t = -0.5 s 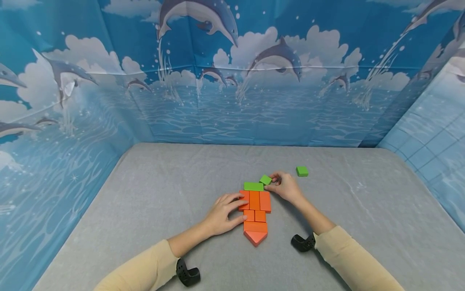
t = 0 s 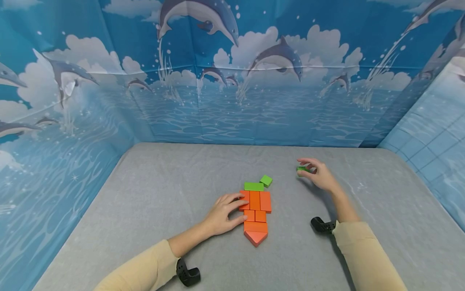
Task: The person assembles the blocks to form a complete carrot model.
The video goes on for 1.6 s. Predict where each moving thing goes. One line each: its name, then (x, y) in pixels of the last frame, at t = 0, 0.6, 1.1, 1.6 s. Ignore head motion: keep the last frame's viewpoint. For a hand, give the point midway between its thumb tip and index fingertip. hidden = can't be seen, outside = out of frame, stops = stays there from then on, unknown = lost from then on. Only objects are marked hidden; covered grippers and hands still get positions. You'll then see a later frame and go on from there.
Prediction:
small green square block: (302, 170) (302, 171) (261, 167) (243, 175)
right hand: (304, 167) (310, 169) (270, 167) (252, 173)

